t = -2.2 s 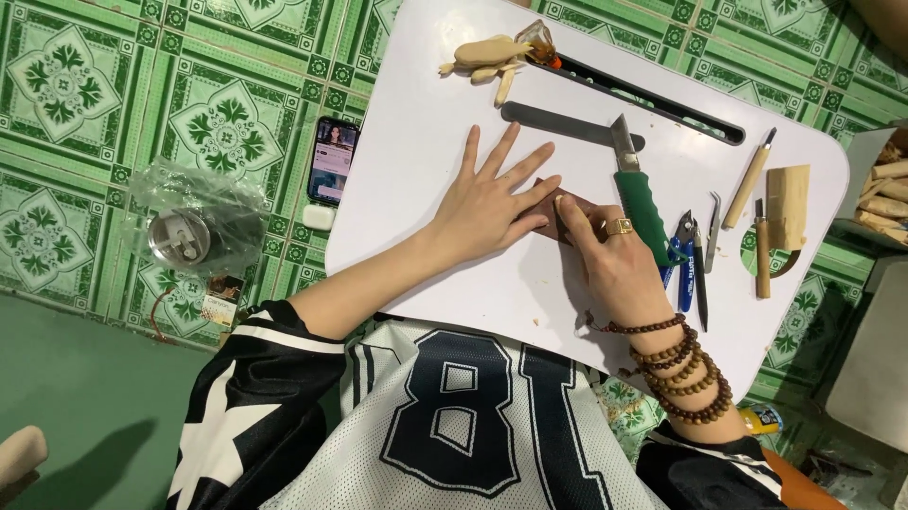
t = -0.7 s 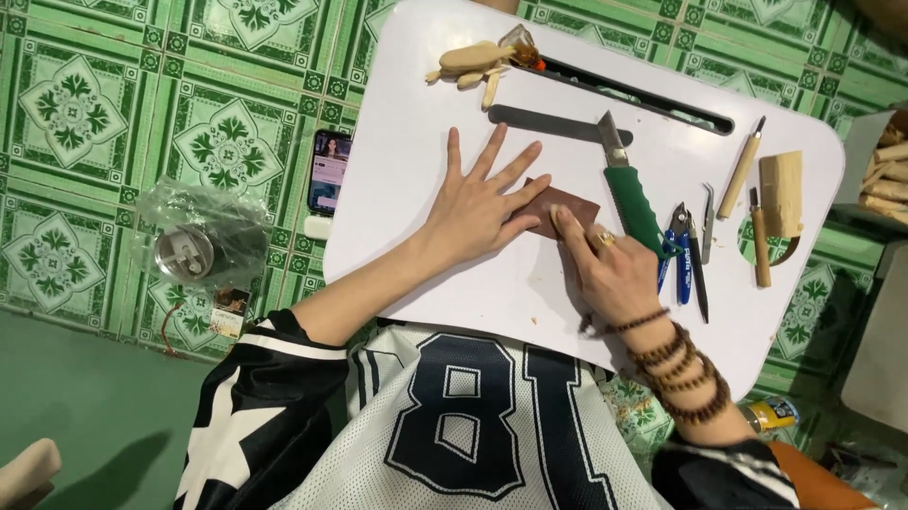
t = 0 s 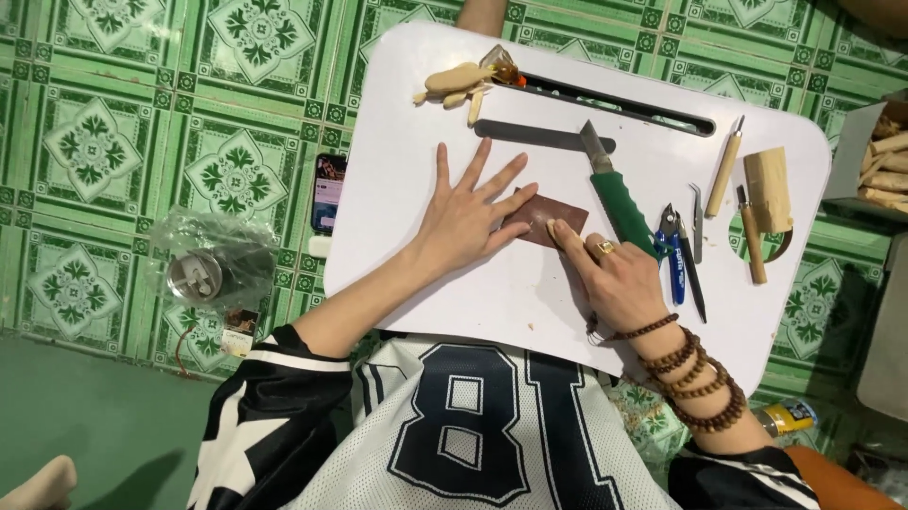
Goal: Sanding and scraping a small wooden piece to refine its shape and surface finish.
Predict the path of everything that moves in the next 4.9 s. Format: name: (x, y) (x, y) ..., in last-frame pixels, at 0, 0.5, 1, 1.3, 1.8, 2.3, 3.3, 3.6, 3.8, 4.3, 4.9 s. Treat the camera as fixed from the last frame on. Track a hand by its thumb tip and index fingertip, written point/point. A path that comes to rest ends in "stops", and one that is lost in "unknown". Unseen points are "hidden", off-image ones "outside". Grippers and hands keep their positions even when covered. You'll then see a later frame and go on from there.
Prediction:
small oval wooden piece: (553, 231) (546, 225) (541, 216) (543, 222) (539, 221) (546, 225) hidden hidden hidden hidden (543, 204)
brown sandpaper piece: (546, 222) (548, 225) (545, 220) (547, 220) (545, 221) (548, 218) (548, 220) (554, 213) stops
right hand: (578, 249)/(555, 221) (564, 238)/(546, 212) (554, 229)/(544, 203) (561, 236)/(546, 207) (568, 237)/(545, 209) (563, 241)/(549, 209) (551, 240)/(545, 208) (549, 234)/(545, 201) (551, 237)/(545, 203) (550, 223)/(540, 190) (553, 233)/(544, 200)

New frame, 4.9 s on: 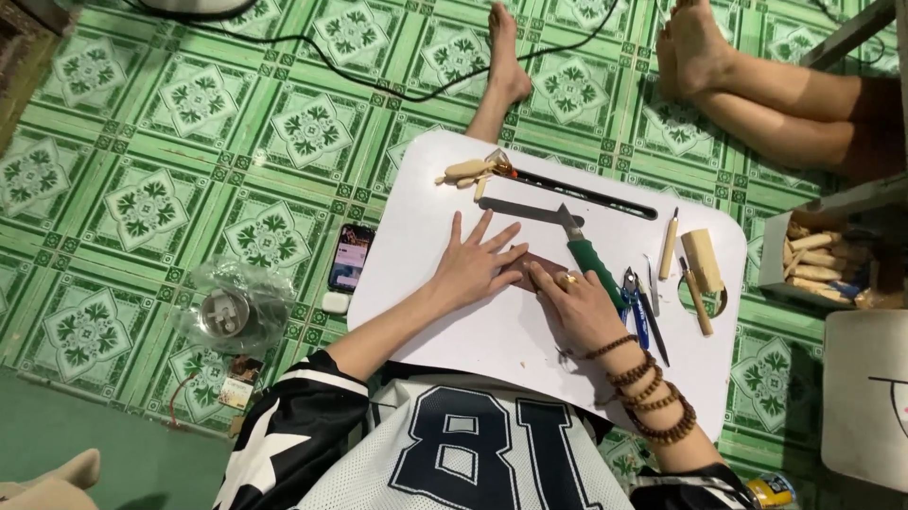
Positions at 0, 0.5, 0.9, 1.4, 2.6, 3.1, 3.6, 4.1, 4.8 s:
small oval wooden piece: (528, 269) (529, 272) (529, 271) (530, 270) (534, 287) (528, 274) (526, 279) (525, 278) (542, 286)
right hand: (537, 294)/(529, 266) (545, 296)/(535, 267) (541, 287)/(528, 262) (550, 291)/(532, 267) (546, 284)/(533, 272) (536, 282)/(529, 266) (540, 297)/(530, 278) (531, 287)/(521, 271) (544, 296)/(547, 277)

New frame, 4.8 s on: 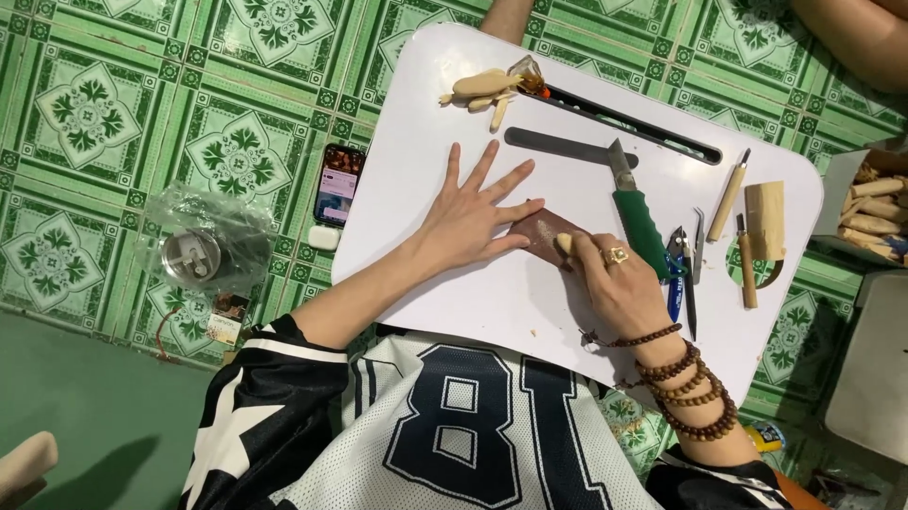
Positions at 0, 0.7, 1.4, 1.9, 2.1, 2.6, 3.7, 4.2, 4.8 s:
small oval wooden piece: (565, 245) (552, 245) (538, 235) (550, 246) (531, 232) (543, 242) (531, 235) (545, 242) (534, 228)
right hand: (566, 256)/(573, 234) (563, 254)/(561, 238) (550, 243)/(546, 231) (559, 256)/(556, 241) (540, 241)/(540, 225) (554, 253)/(550, 238) (542, 244)/(537, 228) (551, 254)/(551, 236) (538, 243)/(539, 221)

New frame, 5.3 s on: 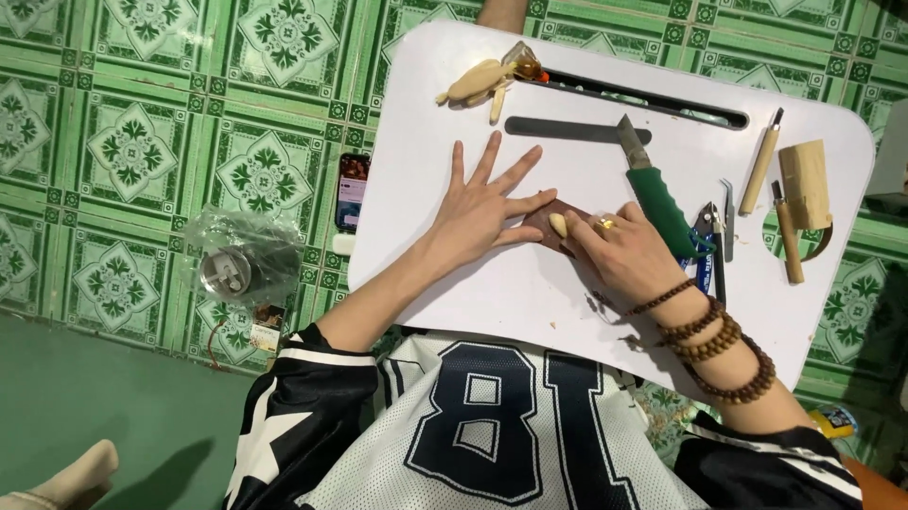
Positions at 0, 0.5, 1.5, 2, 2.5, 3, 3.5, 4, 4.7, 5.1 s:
small oval wooden piece: (559, 224) (568, 231) (565, 229) (570, 229) (562, 223) (570, 234) (582, 241) (642, 235) (627, 214) (599, 223)
right hand: (570, 234)/(561, 215) (579, 240)/(573, 223) (578, 239)/(570, 224) (577, 239)/(572, 223) (571, 235)/(571, 213) (584, 242)/(576, 226) (591, 251)/(589, 234) (669, 226)/(624, 215) (646, 218)/(620, 209) (595, 239)/(605, 221)

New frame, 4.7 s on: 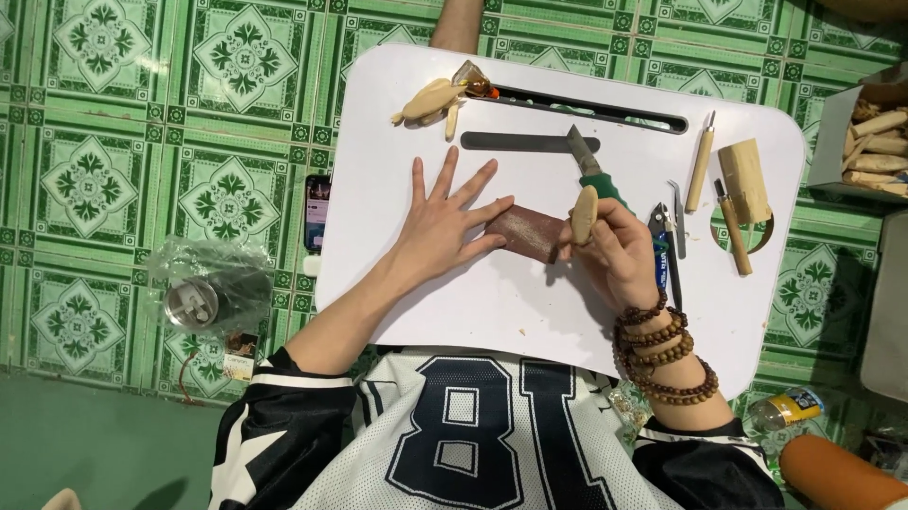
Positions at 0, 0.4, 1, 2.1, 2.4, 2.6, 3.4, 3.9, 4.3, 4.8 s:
small oval wooden piece: (583, 215) (557, 226) (530, 231) (530, 220) (542, 227) (520, 213) (522, 215) (539, 220) (546, 223) (527, 210)
right hand: (600, 219)/(577, 212) (554, 241)/(563, 223) (538, 240)/(540, 223) (533, 227)/(530, 205) (544, 238)/(544, 216) (525, 220)/(522, 203) (532, 219)/(521, 204) (549, 227)/(538, 207) (555, 231)/(547, 210) (532, 217)/(528, 198)

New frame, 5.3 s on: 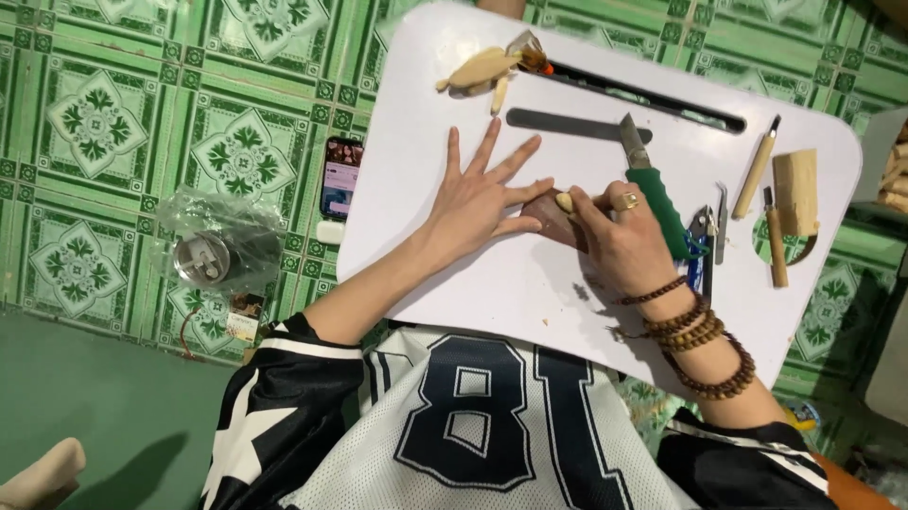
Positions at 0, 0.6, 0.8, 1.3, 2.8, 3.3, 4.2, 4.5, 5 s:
small oval wooden piece: (565, 201) (621, 231) (596, 233) (540, 208) (566, 219) (576, 226) (564, 220) (577, 226) (559, 221)
brown sandpaper piece: (558, 218) (566, 216) (569, 213) (561, 215) (573, 218) stops
left hand: (542, 228)/(549, 184) (550, 220)/(554, 174) (557, 228)/(575, 180) (538, 213)/(546, 179) (555, 223)/(574, 182) (553, 229)/(558, 188) stops
right hand: (572, 211)/(571, 192) (642, 226)/(615, 244) (614, 227)/(584, 237) (541, 249)/(567, 191) (575, 230)/(577, 207) (585, 235)/(585, 218) (575, 230)/(569, 211) (593, 237)/(582, 217) (577, 228)/(566, 212)

